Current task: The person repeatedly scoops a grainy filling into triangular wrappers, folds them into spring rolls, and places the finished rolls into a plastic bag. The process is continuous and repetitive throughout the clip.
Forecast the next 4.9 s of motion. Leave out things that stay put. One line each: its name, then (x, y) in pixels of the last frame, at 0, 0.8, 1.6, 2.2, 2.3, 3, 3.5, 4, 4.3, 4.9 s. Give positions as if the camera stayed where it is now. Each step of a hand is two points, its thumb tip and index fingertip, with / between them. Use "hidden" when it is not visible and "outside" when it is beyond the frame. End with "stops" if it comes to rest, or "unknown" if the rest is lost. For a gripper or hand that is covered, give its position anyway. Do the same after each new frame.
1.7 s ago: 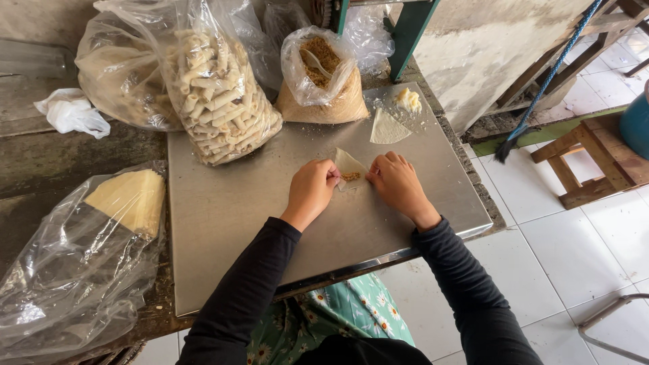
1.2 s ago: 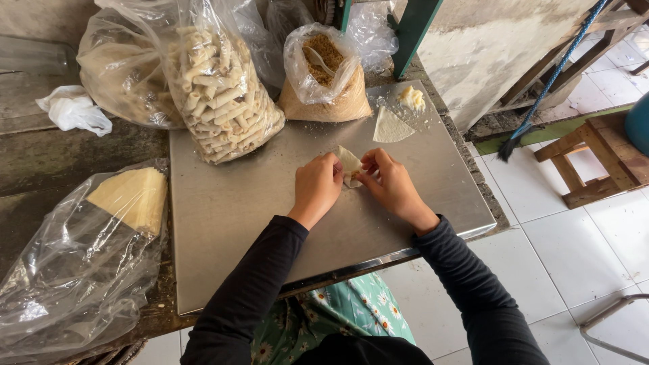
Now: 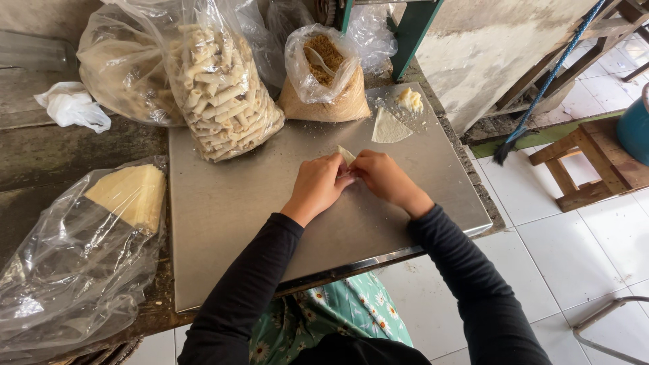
triangular spring roll wrapper: (347, 160) (346, 159) (346, 161) (346, 163) (346, 163) (350, 152) (297, 26) hidden hidden hidden
triangular spring roll wrapper: (388, 129) (388, 129) (388, 129) (388, 129) (388, 129) (388, 129) (393, 115) (396, 105) (380, 125) (351, 162)
left hand: (347, 174)/(342, 170) (342, 170)/(339, 172) (344, 167)/(338, 168) (341, 168)/(337, 167) (339, 169)/(335, 167) (349, 152)/(339, 149) (290, 43)/(274, 44) outside (336, 130)/(331, 127) (339, 168)/(325, 163)
right hand: (352, 175)/(352, 171) (353, 172)/(356, 168) (353, 165)/(356, 161) (352, 165)/(354, 162) (351, 165)/(355, 162) (367, 117)/(375, 115) (371, 135)/(376, 132) (408, 95)/(411, 96) (381, 108)/(379, 105) (332, 68)/(342, 60)

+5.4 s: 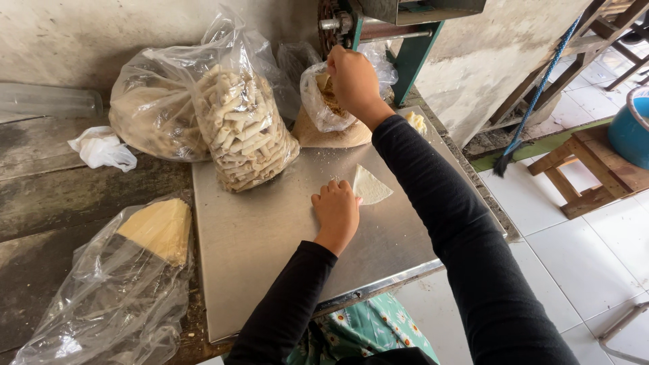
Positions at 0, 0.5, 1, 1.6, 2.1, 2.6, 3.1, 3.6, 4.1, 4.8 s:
small pale spoon: (338, 90) (341, 84) (378, 100) (382, 185) (384, 199) (391, 193) (342, 101) stops
left hand: (360, 199)/(345, 193) (355, 188)/(352, 188) (349, 193)/(347, 189) (350, 194)/(349, 187) (352, 195)/(349, 187) (357, 191)/(353, 188) (361, 197)/(358, 189) (366, 196)/(362, 192) (367, 196)/(366, 194) (370, 206)/(365, 198)
right hand: (333, 71)/(334, 68) (356, 61)/(352, 68) (408, 86)/(399, 93) (404, 183)/(398, 182) (403, 219)/(397, 209) (407, 202)/(403, 196) (373, 108)/(375, 99) (388, 196)/(391, 190) (385, 191)/(389, 187) (374, 198)/(376, 187)

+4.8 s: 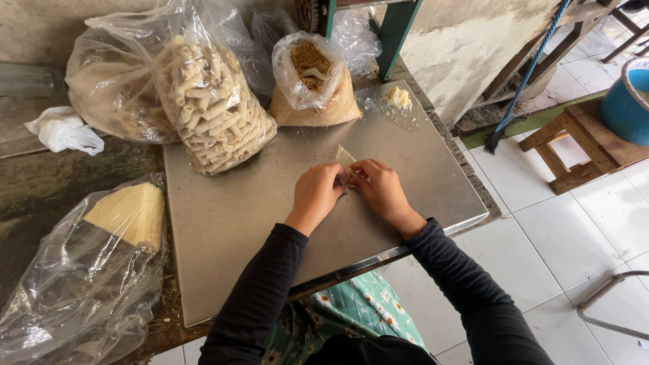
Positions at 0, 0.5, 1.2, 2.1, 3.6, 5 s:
left hand: (348, 187)/(343, 179) (342, 175)/(340, 174) (337, 166)/(331, 161) (339, 162)/(332, 161) (337, 163)/(326, 158) unknown
right hand: (352, 179)/(354, 167) (350, 186)/(347, 174) (345, 165)/(346, 160) (344, 163)/(348, 159) (345, 162)/(351, 148) (359, 108)/(363, 111)

